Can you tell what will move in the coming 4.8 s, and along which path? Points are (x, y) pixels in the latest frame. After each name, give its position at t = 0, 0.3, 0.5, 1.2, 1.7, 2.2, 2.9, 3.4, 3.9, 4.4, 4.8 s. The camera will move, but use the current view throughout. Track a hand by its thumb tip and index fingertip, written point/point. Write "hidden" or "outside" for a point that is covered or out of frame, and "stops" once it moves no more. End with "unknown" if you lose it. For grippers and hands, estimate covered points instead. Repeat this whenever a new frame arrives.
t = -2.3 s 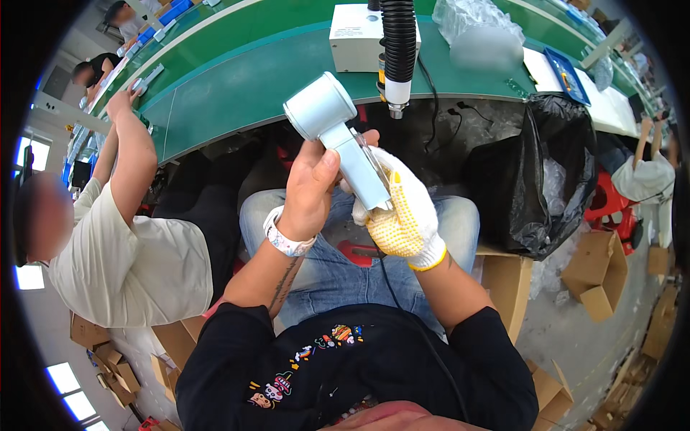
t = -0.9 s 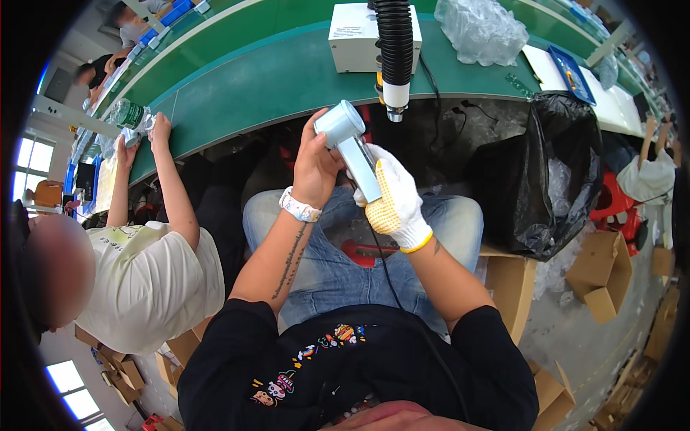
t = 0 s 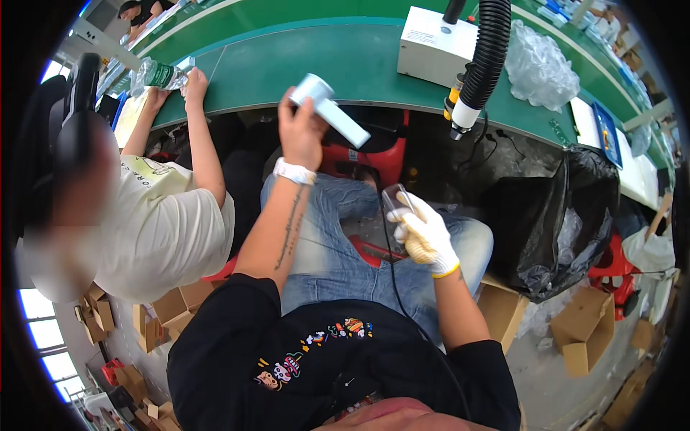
light blue handheld fan: (328, 109) (259, 89) (231, 78) (255, 74) (180, 81) stops
clear plastic handle cover: (396, 199) (482, 206) (497, 207) (496, 212) (490, 202) hidden hidden (493, 199) (489, 205) (508, 212) (505, 199)
left hand: (305, 104)/(297, 92) (238, 87)/(233, 85) (222, 80)/(214, 86) (271, 74)/(252, 69) (343, 93)/(333, 80) (343, 93)/(332, 80) (338, 94)/(331, 81) (328, 94)/(328, 78) (325, 95)/(325, 80) (326, 93)/(324, 78) (333, 93)/(332, 77)
right hand: (403, 217)/(398, 198) (478, 216)/(482, 204) (493, 215)/(497, 206) (490, 221)/(497, 210) (486, 209)/(491, 200) (493, 205)/(501, 198) (491, 216)/(490, 206) (488, 205)/(498, 201) (485, 212)/(495, 206) (501, 218)/(513, 212) (497, 207)/(509, 201)

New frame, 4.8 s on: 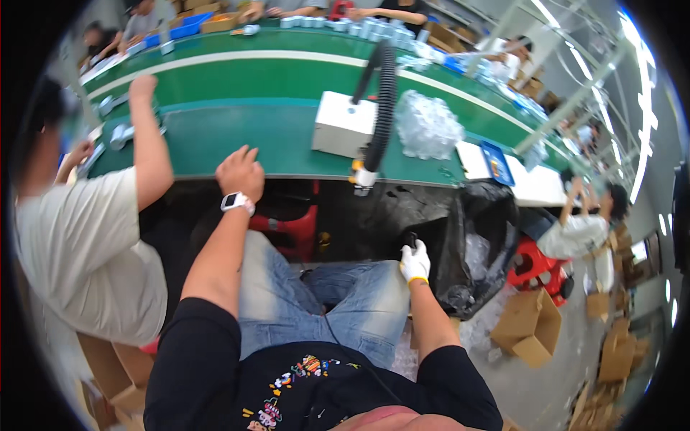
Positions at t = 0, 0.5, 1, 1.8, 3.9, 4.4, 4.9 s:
clear plastic handle cover: (411, 240) (396, 249) stops
left hand: (254, 164)/(254, 149) (257, 158)/(253, 149) (267, 145)/(255, 131) (267, 142)/(254, 127) unknown
right hand: (405, 248)/(415, 241) (395, 254)/(403, 247) stops

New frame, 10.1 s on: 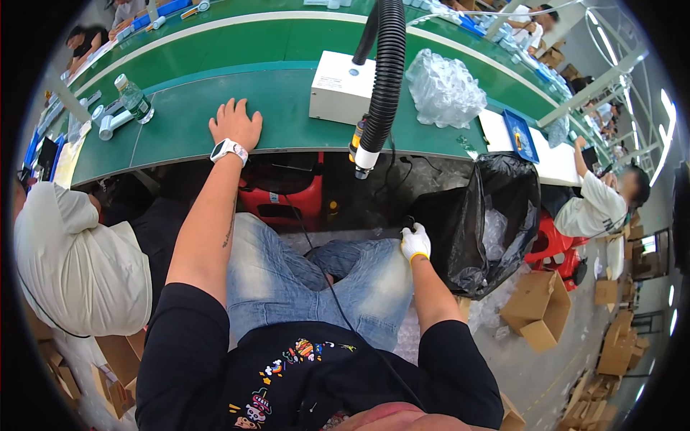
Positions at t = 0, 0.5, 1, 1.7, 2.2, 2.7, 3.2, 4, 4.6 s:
clear plastic handle cover: (410, 223) (416, 222) (621, 295) hidden hidden hidden hidden hidden hidden
right hand: (407, 229)/(417, 224) (413, 228)/(422, 222) (595, 308)/(616, 295) (586, 352)/(606, 355) (586, 338)/(614, 338) (587, 323)/(618, 315) unknown

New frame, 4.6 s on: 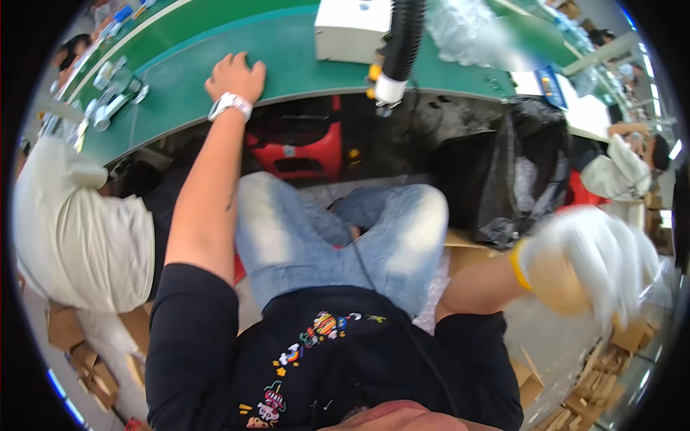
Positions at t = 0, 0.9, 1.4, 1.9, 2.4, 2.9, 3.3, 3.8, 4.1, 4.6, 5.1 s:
clear plastic handle cover: hidden (427, 174) (421, 171) (434, 176) (433, 172) (433, 168) (434, 169) (433, 170) (434, 171) (422, 175) (453, 173)
right hand: (609, 291)/(636, 278) (424, 185)/(434, 176) (422, 181)/(429, 172) (433, 189)/(439, 180) (429, 184)/(436, 175) (428, 180)/(436, 172) (430, 180)/(440, 172) (430, 180)/(439, 173) (431, 182)/(440, 174) (424, 185)/(430, 172) (448, 186)/(457, 176)

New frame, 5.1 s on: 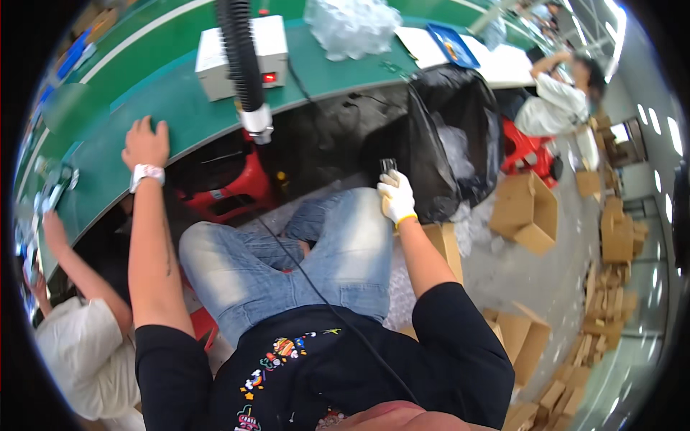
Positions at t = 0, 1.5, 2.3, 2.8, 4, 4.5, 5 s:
clear plastic handle cover: (388, 168) (368, 179) (360, 175) (382, 178) (350, 218) (342, 223) (342, 279)
light blue handheld fan: hidden (103, 129) (279, 164) (298, 227) (309, 203) (310, 229) (322, 284)
left hand: (165, 121)/(151, 114) (137, 114)/(118, 108) (262, 144)/(284, 128) (280, 216)/(296, 173) (298, 202)/(279, 158) (294, 236)/(288, 179) (324, 308)/(325, 287)
right hand: (386, 182)/(393, 169) (364, 193)/(372, 176) (362, 193)/(372, 174) (378, 203)/(380, 180) (386, 220)/(330, 214) (352, 259)/(376, 194) (340, 292)/(328, 273)

